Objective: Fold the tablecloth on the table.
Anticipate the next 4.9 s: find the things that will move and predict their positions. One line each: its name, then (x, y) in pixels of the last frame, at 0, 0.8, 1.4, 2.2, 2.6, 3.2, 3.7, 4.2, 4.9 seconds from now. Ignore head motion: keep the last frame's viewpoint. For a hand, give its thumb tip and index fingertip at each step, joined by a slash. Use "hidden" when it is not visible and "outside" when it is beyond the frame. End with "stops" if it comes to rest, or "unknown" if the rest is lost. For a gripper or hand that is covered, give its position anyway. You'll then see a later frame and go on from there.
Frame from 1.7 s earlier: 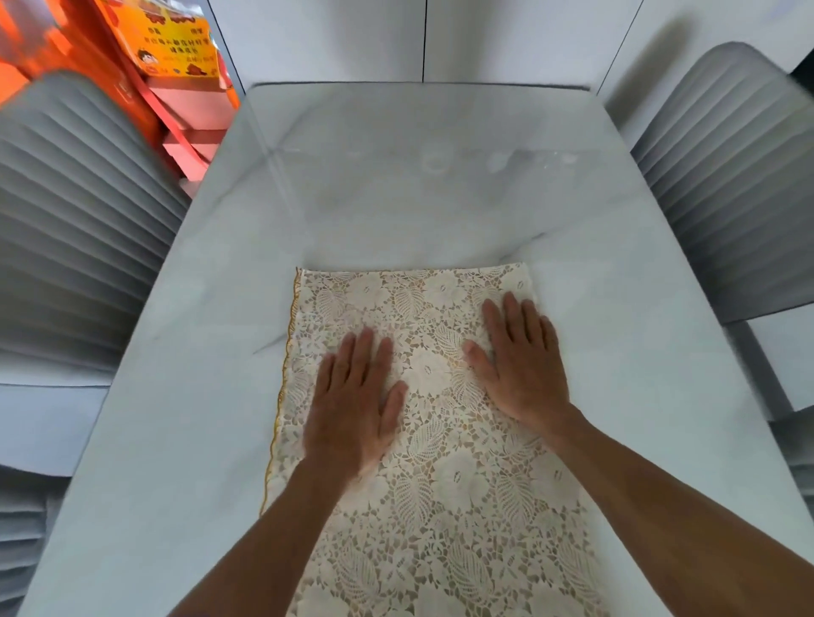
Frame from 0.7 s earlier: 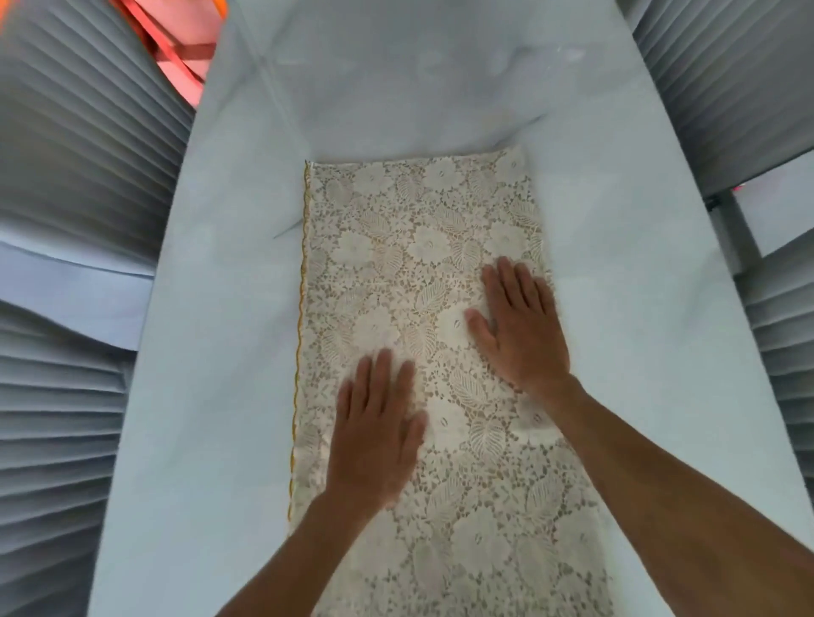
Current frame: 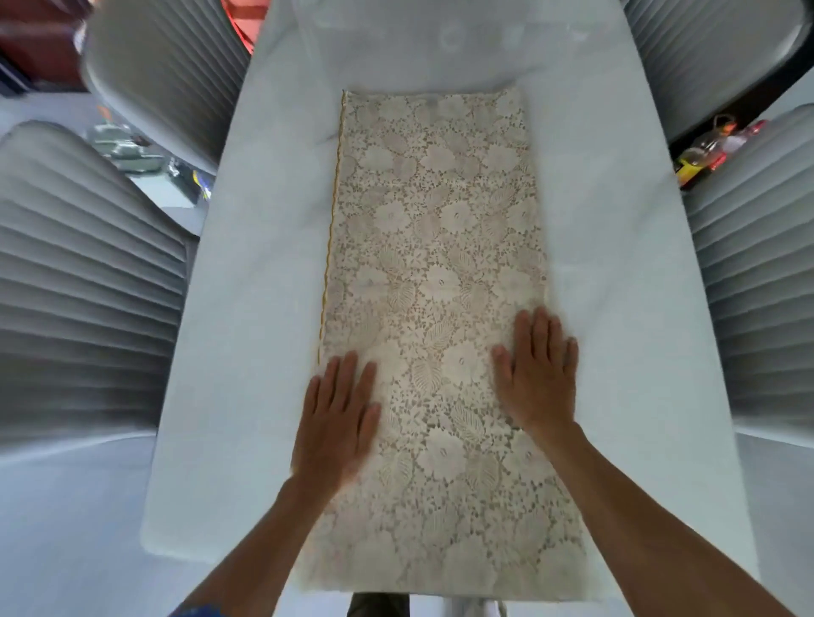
cream lace tablecloth: (439, 318) (449, 372) (440, 305) (436, 267) (438, 275) (436, 275) (438, 278) (443, 348) (420, 412)
left hand: (370, 405)/(362, 364) (314, 572)/(338, 564) (320, 352)/(318, 358) (394, 384)/(381, 342) (383, 412)/(358, 368) (386, 327)/(370, 287) (363, 437)/(359, 408) (318, 567)/(328, 548) (289, 411)/(287, 412)
right hand: (501, 349)/(528, 317) (579, 583)/(565, 582) (572, 358)/(576, 365) (491, 363)/(506, 327) (509, 413)/(532, 375) (491, 338)/(513, 302) (536, 438)/(529, 401) (574, 528)/(565, 519) (568, 391)/(575, 371)

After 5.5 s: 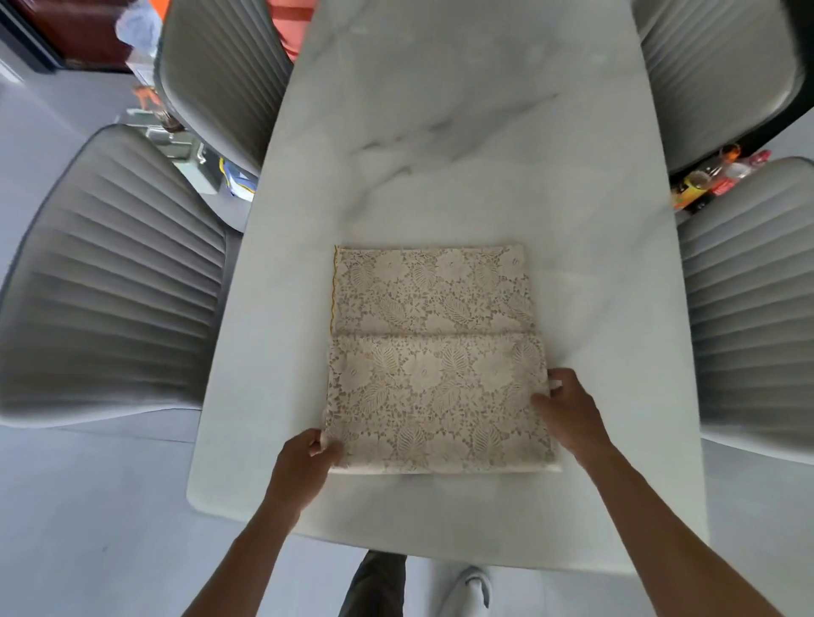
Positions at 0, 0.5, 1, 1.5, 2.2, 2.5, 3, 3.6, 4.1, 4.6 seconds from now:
cream lace tablecloth: (436, 363) (431, 388) (430, 385) (440, 425) (436, 362) (432, 365) (448, 371) (700, 165) (509, 369) (502, 374)
left hand: (339, 446)/(337, 450) (332, 480)/(325, 488) (363, 507)/(377, 446) (349, 512)/(357, 480) (355, 312)/(360, 299) (369, 340)/(393, 300) (492, 291)/(536, 252) (574, 184)/(616, 168) (467, 483)/(475, 451) (480, 376)/(483, 344)
right hand: (536, 402)/(540, 386) (539, 436)/(546, 427) (527, 505)/(505, 447) (546, 533)/(532, 473) (522, 325)/(544, 289) (504, 367)/(525, 373) (512, 317)/(532, 313) (769, 209)/(754, 184) (542, 511)/(542, 496) (521, 353)/(536, 321)

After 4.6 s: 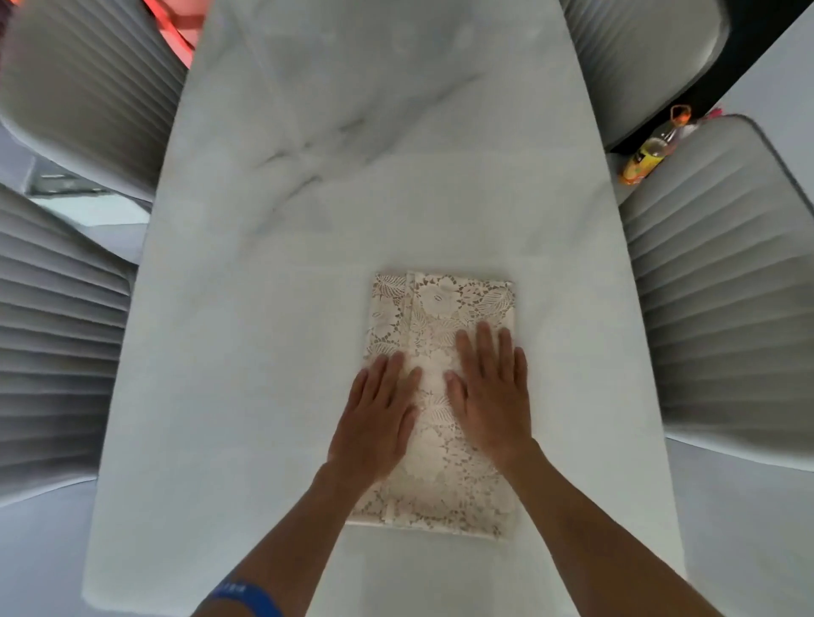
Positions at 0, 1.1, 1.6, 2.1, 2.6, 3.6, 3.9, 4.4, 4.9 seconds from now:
cream lace tablecloth: (435, 401) (434, 388) (429, 394) (431, 407) (429, 463) (428, 433) (425, 429) stops
left hand: (410, 406)/(411, 369) (381, 507)/(393, 465) (391, 541)/(421, 488) (399, 519)/(414, 476) (375, 600)/(386, 554) (365, 462)/(358, 472) (356, 459)/(353, 480) (362, 453)/(350, 442) (355, 462)/(386, 433)
right hand: (453, 374)/(469, 335) (448, 509)/(458, 453) (487, 549)/(459, 509) (495, 541)/(490, 527) (495, 544)/(485, 538) (475, 413)/(488, 374) (442, 336)/(439, 344) (444, 478)/(450, 419) (484, 508)/(467, 479)

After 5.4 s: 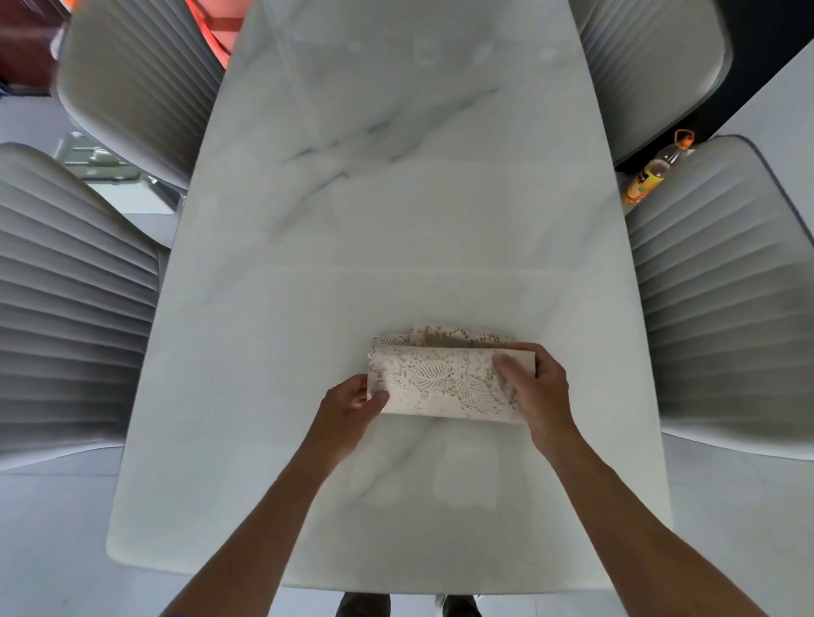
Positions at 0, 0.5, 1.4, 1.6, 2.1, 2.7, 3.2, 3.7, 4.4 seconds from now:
cream lace tablecloth: (449, 377) (447, 375) (433, 368) (432, 374) (432, 374) (435, 377) (434, 375) (435, 373) (438, 412)
left hand: (387, 394)/(389, 385) (380, 389)/(382, 389) (371, 363)/(368, 389) (366, 371)/(367, 392) (364, 368)/(366, 386) (373, 373)/(370, 374) (397, 373)/(401, 330) (414, 371)/(393, 333) (357, 416)/(324, 383)
right hand: (492, 365)/(501, 351) (468, 327)/(463, 313) (427, 337)/(436, 337) (418, 330)/(435, 342) (415, 363)/(422, 347) (406, 355)/(427, 357) (421, 339)/(428, 312) (449, 370)/(461, 331) (497, 390)/(506, 378)

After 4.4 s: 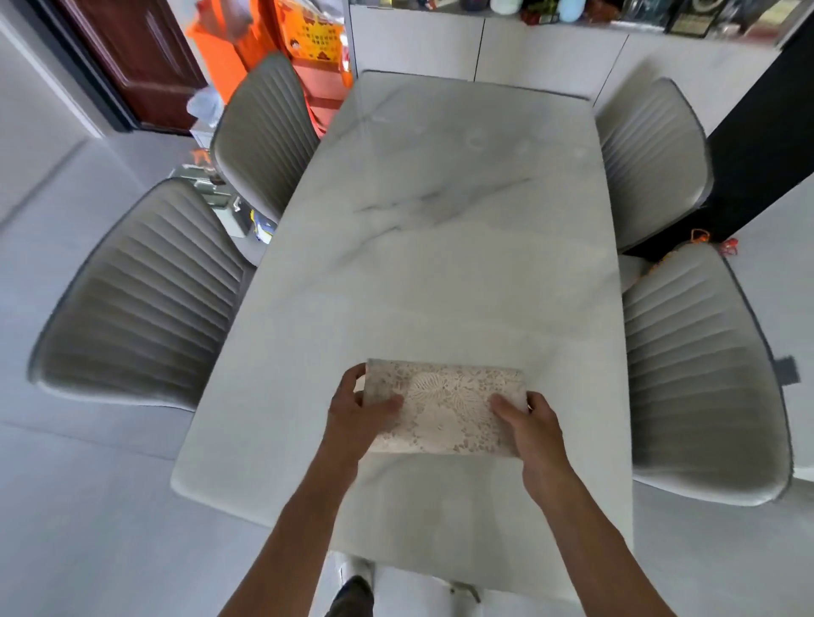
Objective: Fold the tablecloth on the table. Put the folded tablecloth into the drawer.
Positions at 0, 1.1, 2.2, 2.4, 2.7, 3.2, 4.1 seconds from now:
cream lace tablecloth: (444, 407) outside hidden hidden hidden hidden outside
left hand: (387, 396)/(367, 371) outside unknown
right hand: (490, 399)/(499, 394) outside unknown

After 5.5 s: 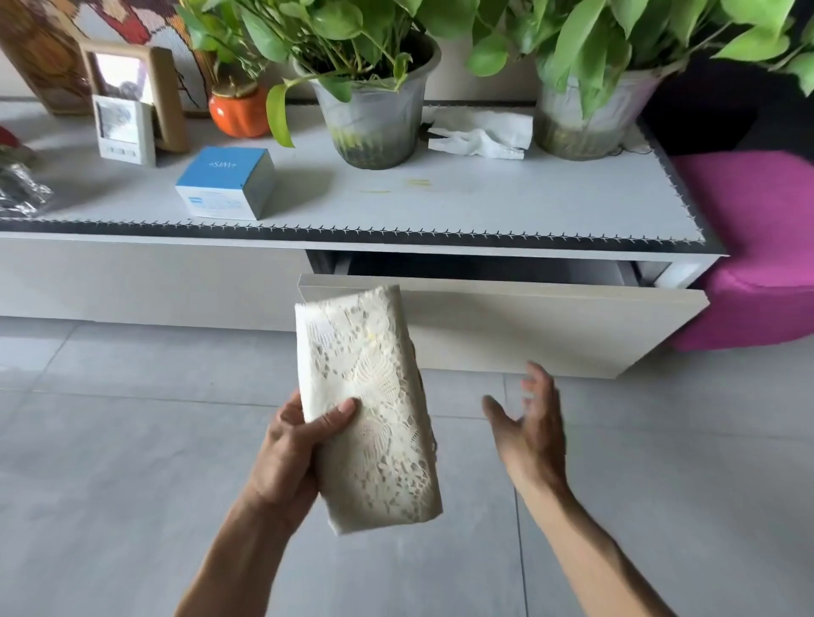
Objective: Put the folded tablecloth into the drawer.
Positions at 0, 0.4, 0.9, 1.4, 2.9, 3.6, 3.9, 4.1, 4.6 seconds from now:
cream lace tablecloth: (368, 407) (369, 385) (449, 327) (516, 347) (481, 375) (594, 531) (594, 531) (594, 531) hidden
grey cabinet drawer: (502, 318) (494, 330) (500, 400) (477, 399) (477, 399) (477, 399) (483, 394) (482, 376) (480, 308)
left hand: (358, 410)/(359, 388) (343, 362)/(351, 330) (424, 291)/(403, 258) (460, 311)/(440, 287) (415, 357)/(440, 333) (449, 484)/(422, 457) (379, 500)/(342, 453) (328, 453)/(338, 411) (330, 296)/(354, 284)
right hand: (492, 384)/(528, 360) (491, 364)/(514, 283) (566, 460)/(544, 359) (574, 324)/(577, 306) (526, 361)/(512, 345) (583, 511)/(590, 488) (601, 522)/(664, 480) (675, 470)/(668, 427) (636, 310)/(622, 301)

